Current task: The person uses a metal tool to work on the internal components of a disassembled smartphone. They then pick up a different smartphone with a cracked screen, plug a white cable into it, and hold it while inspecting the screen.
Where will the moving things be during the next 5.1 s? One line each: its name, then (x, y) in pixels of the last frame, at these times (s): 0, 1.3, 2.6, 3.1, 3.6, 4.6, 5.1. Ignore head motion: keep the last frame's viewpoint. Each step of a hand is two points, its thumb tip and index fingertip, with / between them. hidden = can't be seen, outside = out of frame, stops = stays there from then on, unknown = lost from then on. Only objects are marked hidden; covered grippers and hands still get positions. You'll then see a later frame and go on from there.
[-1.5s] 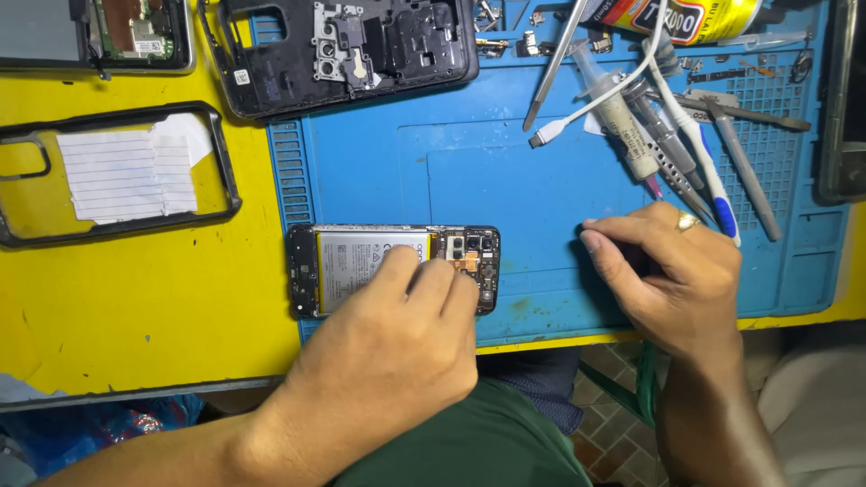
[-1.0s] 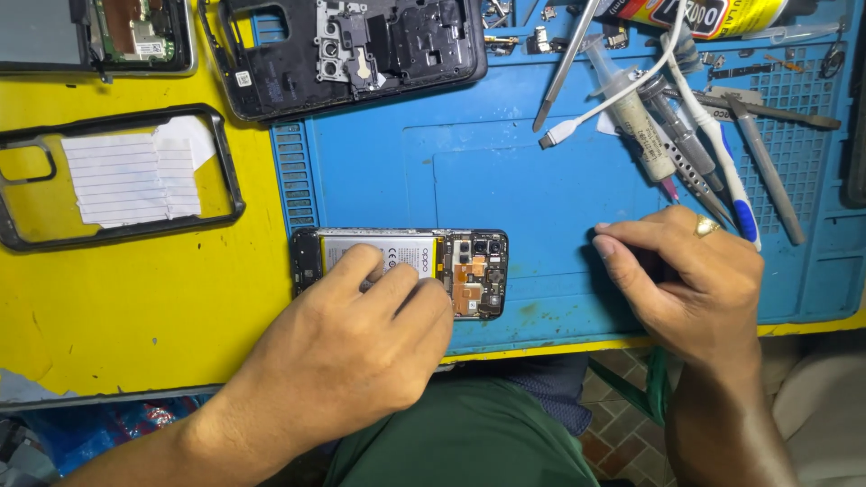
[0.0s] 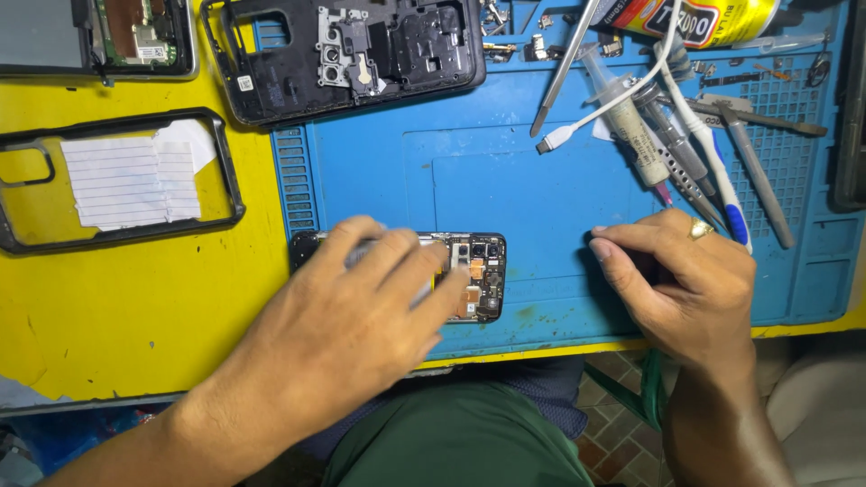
flat metal pry tool: (564, 65) (564, 65) (672, 306) (581, 355) (573, 351) (475, 328) (547, 367)
left hand: (435, 287)/(451, 277) (414, 329)/(442, 252) (410, 338)/(430, 241) (422, 322)/(434, 240) (420, 321)/(431, 240) (424, 321)/(438, 242) (421, 326)/(438, 242)
right hand: (597, 242)/(599, 239) (608, 172)/(621, 155) (592, 296)/(599, 271) (515, 346)/(523, 331) (505, 343)/(513, 332) (485, 376)/(483, 369) (544, 394)/(518, 338)

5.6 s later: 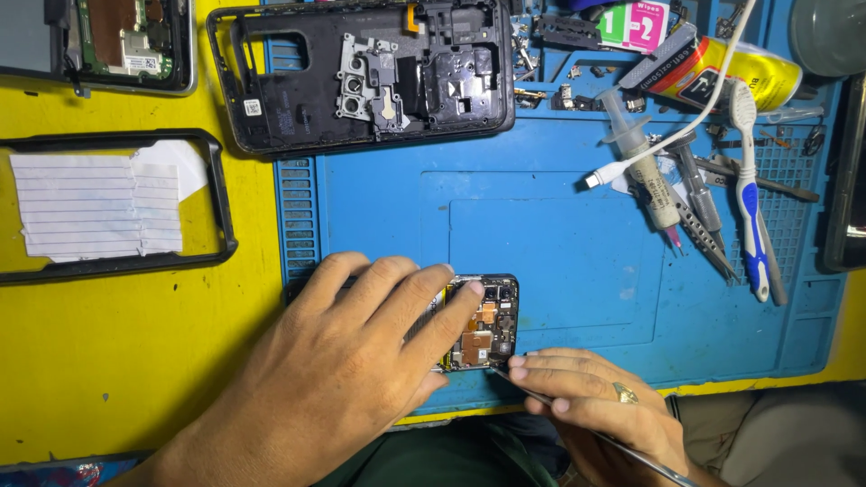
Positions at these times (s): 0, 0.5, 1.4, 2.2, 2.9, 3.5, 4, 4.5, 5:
flat metal pry tool: (599, 434) (613, 429) (516, 422) hidden hidden hidden hidden (631, 243) (631, 243)
left hand: (440, 376)/(471, 291) (441, 379)/(470, 291) (444, 379)/(473, 293) (542, 355)/(554, 285) (558, 351)/(564, 286) (563, 347)/(579, 274) (545, 351)/(523, 302) (535, 350)/(527, 308) (548, 366)/(522, 308)
right hand: (537, 414)/(551, 401) (527, 400)/(536, 394) (506, 442)/(492, 433) (537, 479)/(494, 445) (538, 467)/(503, 452) (525, 451)/(515, 453) (578, 477)/(541, 450) (582, 361)/(600, 344) (561, 403)/(544, 368)

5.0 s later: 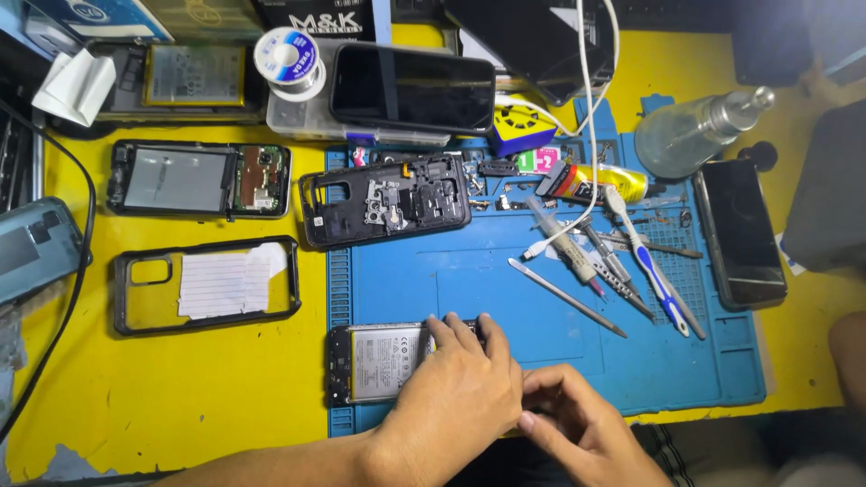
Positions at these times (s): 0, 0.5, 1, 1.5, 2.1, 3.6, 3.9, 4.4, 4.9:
disassembled smartphone with cracked screen: (406, 360) (406, 360) (406, 360) (365, 354) (404, 329) (368, 235) (354, 232) (348, 232) (337, 234)
white charging cable: (593, 149) (593, 149) (593, 149) (593, 149) (593, 149) (627, 137) (622, 138) (615, 129) (593, 118)
left hand: (515, 390)/(493, 348) (510, 371)/(488, 345) (508, 367)/(483, 353) (475, 358)/(466, 354) (404, 368)/(447, 320) (266, 198)/(279, 137) (254, 210)/(260, 146) (250, 225)/(239, 158) (244, 247)/(209, 159)
right hand: (523, 415)/(512, 391) (528, 396)/(521, 367) (522, 397)/(517, 356) (516, 386)/(517, 352) (505, 397)/(498, 335) (535, 278)/(523, 258) (488, 339)/(496, 310) (484, 327)/(488, 305) (475, 325)/(476, 301)

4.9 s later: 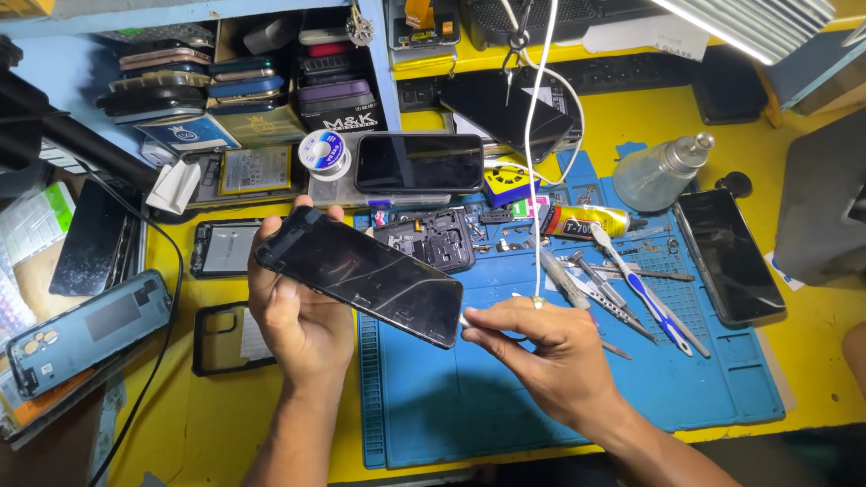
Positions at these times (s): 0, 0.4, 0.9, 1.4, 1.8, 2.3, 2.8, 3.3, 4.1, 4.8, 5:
disassembled smartphone with cracked screen: (360, 276) (373, 265) (384, 251) (376, 285) (377, 284) (378, 287) stops
white charging cable: (530, 176) (523, 150) (524, 144) (519, 163) (511, 150) (506, 158) (506, 162) stops
left hand: (294, 287)/(272, 229) (304, 271)/(272, 216) (302, 257)/(291, 194) (308, 277)/(300, 225) (316, 291)/(309, 224) (321, 289)/(312, 226) (325, 293)/(317, 230) (323, 301)/(318, 230) (321, 290)/(321, 234) (331, 293)/(324, 236) (330, 298)/(323, 241)
right hand: (468, 339)/(466, 319) (471, 324)/(469, 303) (474, 312)/(471, 295) (456, 350)/(484, 329) (450, 349)/(481, 335) stops

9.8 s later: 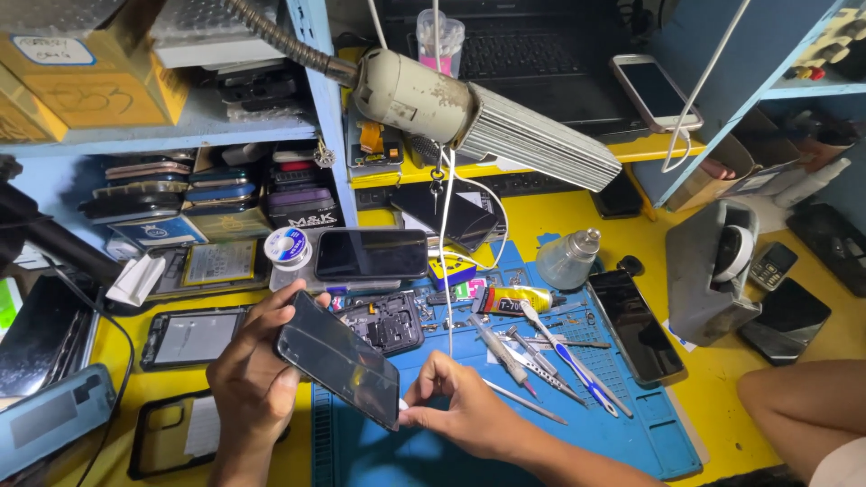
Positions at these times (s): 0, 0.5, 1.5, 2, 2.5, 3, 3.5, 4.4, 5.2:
right hand: (400, 416)/(429, 395) (402, 414)/(411, 395) (404, 412)/(404, 407) (403, 410)/(401, 407) (402, 408)/(399, 403) (402, 409)/(398, 399) (401, 409)/(401, 406) (405, 404)/(402, 395) (402, 406)/(402, 403)

